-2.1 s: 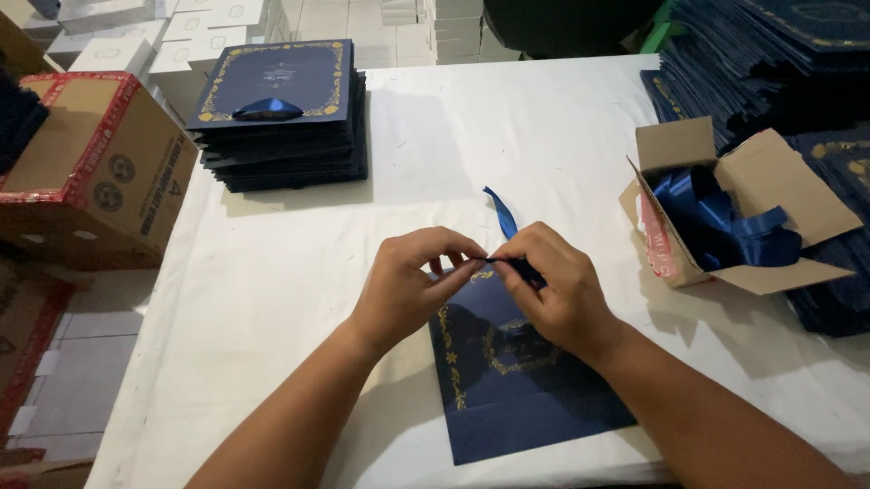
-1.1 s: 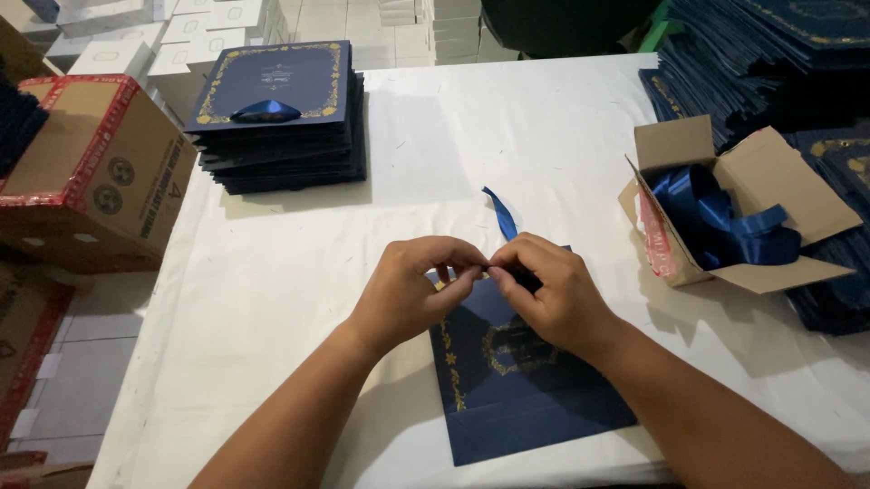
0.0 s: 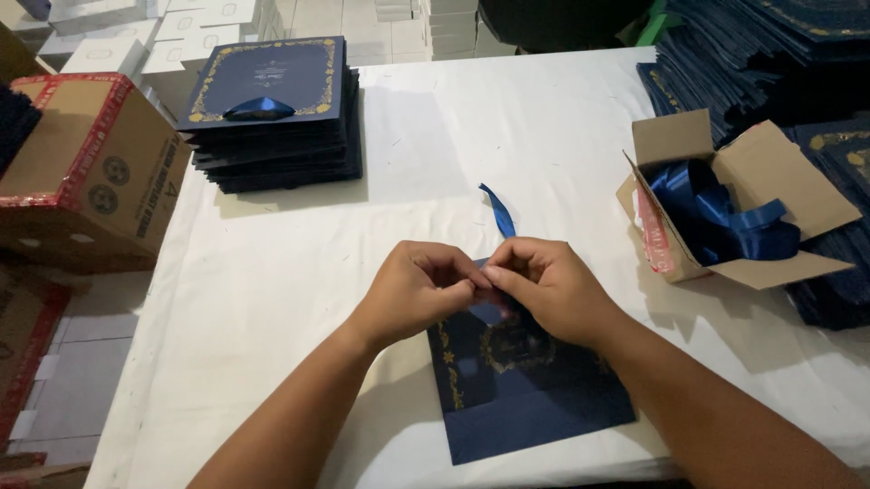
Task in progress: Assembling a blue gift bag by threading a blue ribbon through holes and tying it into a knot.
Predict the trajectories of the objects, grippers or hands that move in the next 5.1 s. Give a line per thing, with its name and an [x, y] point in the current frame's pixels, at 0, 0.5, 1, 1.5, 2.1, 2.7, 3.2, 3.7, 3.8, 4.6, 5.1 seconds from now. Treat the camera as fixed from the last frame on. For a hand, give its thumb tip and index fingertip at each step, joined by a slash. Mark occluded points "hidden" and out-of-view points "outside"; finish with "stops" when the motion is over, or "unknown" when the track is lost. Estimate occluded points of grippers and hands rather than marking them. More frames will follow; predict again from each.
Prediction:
navy gift bag with gold trim: [522, 357] [522, 357] [522, 357] [521, 356] [523, 359] [527, 369] [528, 373] [529, 374] [531, 376] [541, 377] [510, 395]
blue satin ribbon: [503, 268] [499, 269] [510, 278] [512, 278] [506, 268] [501, 279] [498, 283] [489, 304] [488, 306] [492, 294] [489, 305]
left hand: [477, 290]/[489, 286] [472, 279]/[484, 261] [471, 273]/[479, 280] [456, 254]/[459, 260] [461, 267]/[456, 274] [459, 285]/[479, 292] [468, 310]/[474, 302] [460, 299]/[460, 284] [459, 292]/[455, 274] [454, 287]/[419, 304] [440, 273]/[427, 281]
right hand: [489, 267]/[482, 281] [492, 272]/[487, 274] [487, 273]/[484, 271] [486, 271]/[485, 273] [479, 286]/[487, 291] [481, 293]/[489, 298] [475, 305]/[479, 307] [470, 331]/[459, 281] [467, 339]/[457, 280] [525, 227]/[528, 233] [506, 271]/[516, 279]

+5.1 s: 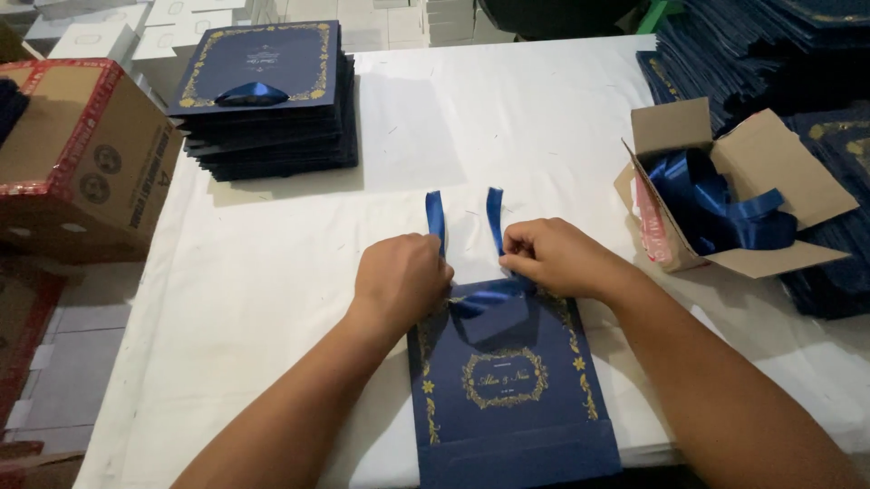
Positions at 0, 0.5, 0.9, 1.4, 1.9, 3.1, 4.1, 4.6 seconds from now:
navy gift bag with gold trim: [507, 384] [487, 386] [489, 387] [498, 393] [496, 394] [495, 379] stops
blue satin ribbon: [487, 295] [485, 301] [485, 302] [484, 305] [482, 305] [473, 291] [478, 273] [477, 270]
left hand: [438, 262]/[425, 271] [443, 233]/[416, 256] [442, 262]/[429, 267] [438, 255]/[426, 257] [439, 257]/[427, 259] [429, 188]/[430, 179] [472, 187]/[476, 184] [466, 187]/[466, 185]
right hand: [505, 262]/[515, 269] [515, 220]/[531, 246] [498, 265]/[516, 268] [502, 251]/[512, 254] [499, 258]/[511, 268] [485, 211]/[479, 194] [475, 199]/[477, 213] [472, 200]/[465, 191]

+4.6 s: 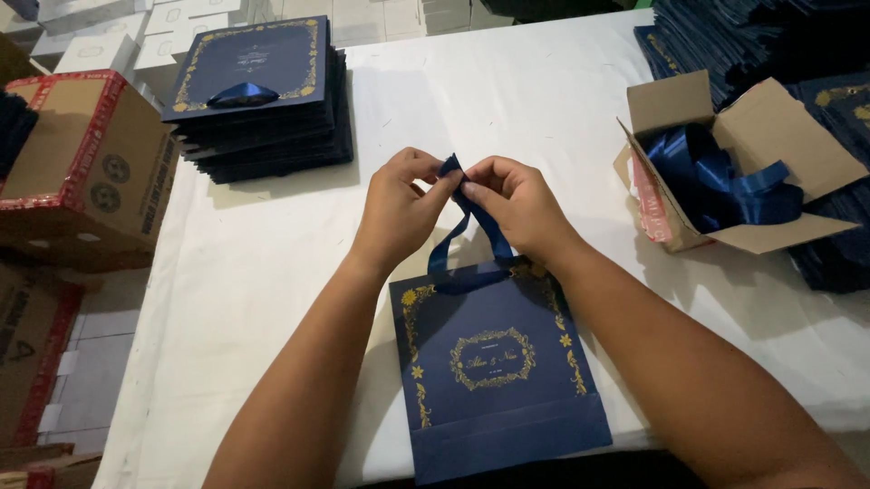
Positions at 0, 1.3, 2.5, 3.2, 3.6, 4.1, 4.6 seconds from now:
navy gift bag with gold trim: [493, 367] [493, 367] [493, 367] [493, 367] [493, 367] [488, 344] [480, 293]
blue satin ribbon: [473, 258] [478, 252] [477, 249] [464, 235] [456, 235] [458, 231] [461, 190]
left hand: [457, 174]/[458, 173] [463, 212]/[465, 192] [471, 209]/[473, 204] [440, 156]/[446, 162] [438, 153]/[445, 160] [433, 152]/[437, 153] [444, 175]/[401, 135]
right hand: [465, 188]/[457, 178] [457, 209]/[463, 206] [456, 208]/[464, 209] [447, 209]/[467, 198] [458, 209]/[456, 205] [474, 209]/[450, 220] [465, 190]/[467, 194]

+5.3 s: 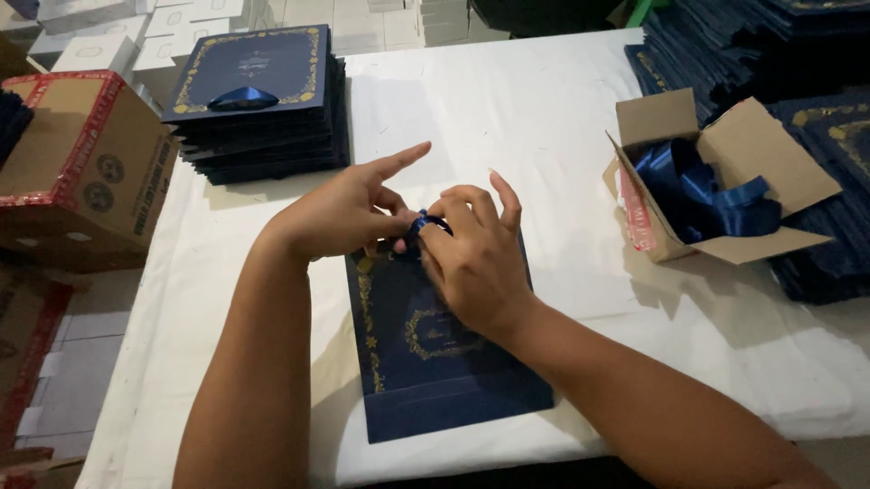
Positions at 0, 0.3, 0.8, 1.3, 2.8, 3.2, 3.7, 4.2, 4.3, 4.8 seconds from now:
blue satin ribbon: [424, 225] [429, 224] [425, 226] [420, 229] [413, 248] [422, 251] [422, 242] [422, 239] [425, 240] [431, 234]
left hand: [410, 230]/[423, 149] [413, 227]/[437, 163] [426, 240]/[413, 130] [408, 231]/[388, 143] [407, 227]/[392, 175] [410, 244]/[389, 155] [395, 225]/[371, 167] [412, 219]/[417, 208] [418, 222]/[425, 214] [426, 230]/[426, 218]
right hand: [420, 231]/[424, 236] [426, 231]/[432, 231] [424, 236]/[431, 238] [432, 224]/[436, 231] [418, 231]/[409, 226] [418, 249]/[415, 197] [430, 229]/[423, 217] [436, 220]/[428, 218] [435, 220]/[429, 219] [437, 225]/[436, 221]

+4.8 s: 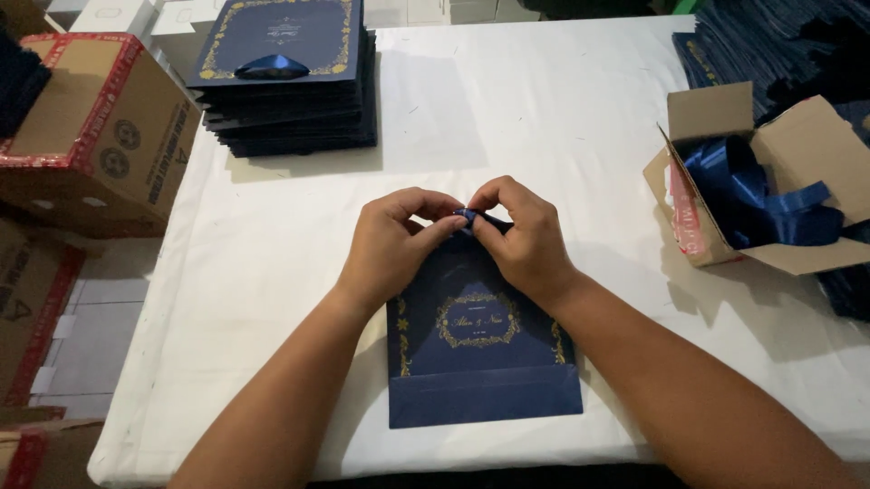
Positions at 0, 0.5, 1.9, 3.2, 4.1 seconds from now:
left hand: [461, 218]/[461, 205] [434, 194]/[441, 198] [460, 220]/[462, 156] [472, 225]/[479, 216] [472, 224]/[480, 216]
right hand: [471, 213]/[471, 208] [461, 217]/[461, 206] [468, 203]/[471, 205] [478, 219]/[483, 204] [499, 183]/[494, 188]

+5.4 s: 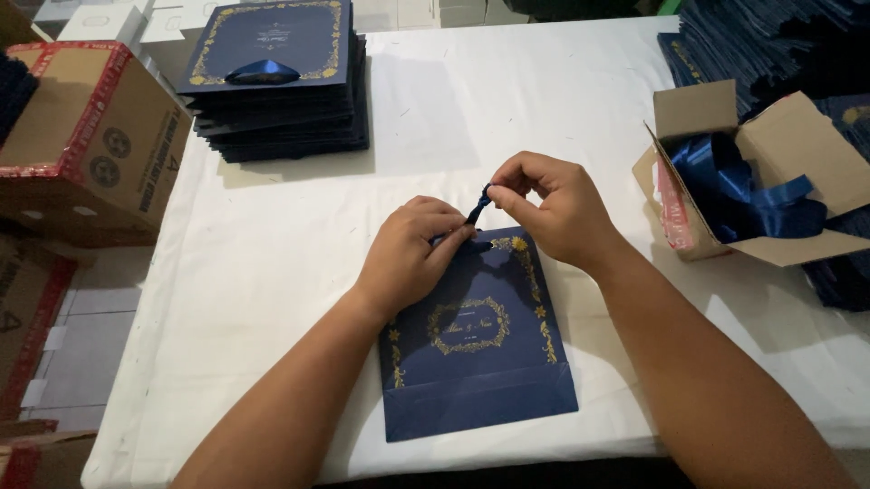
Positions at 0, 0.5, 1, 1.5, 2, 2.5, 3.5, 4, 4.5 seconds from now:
navy gift bag with gold trim: [470, 333] [470, 333] [470, 333] [470, 333] [470, 333] [470, 333] [469, 331] [512, 234] [501, 273]
blue satin ribbon: [473, 220] [476, 219] [463, 223] [478, 226] [470, 208] [470, 205] [454, 207] [574, 153] [513, 319]
left hand: [469, 227]/[477, 227] [471, 231]/[478, 229] [481, 234]/[479, 209] [477, 229]/[476, 231] [469, 213]/[477, 218] [466, 206]/[466, 204] [431, 247]/[423, 240] [450, 268]/[441, 252] [476, 368]/[443, 353]
right hand: [495, 189]/[488, 191] [492, 197]/[490, 185] [478, 217]/[477, 205] [489, 222]/[487, 215] [481, 208]/[483, 194] [490, 184]/[481, 181] [484, 189]/[483, 188] [668, 75]/[667, 67] [529, 279]/[508, 242]

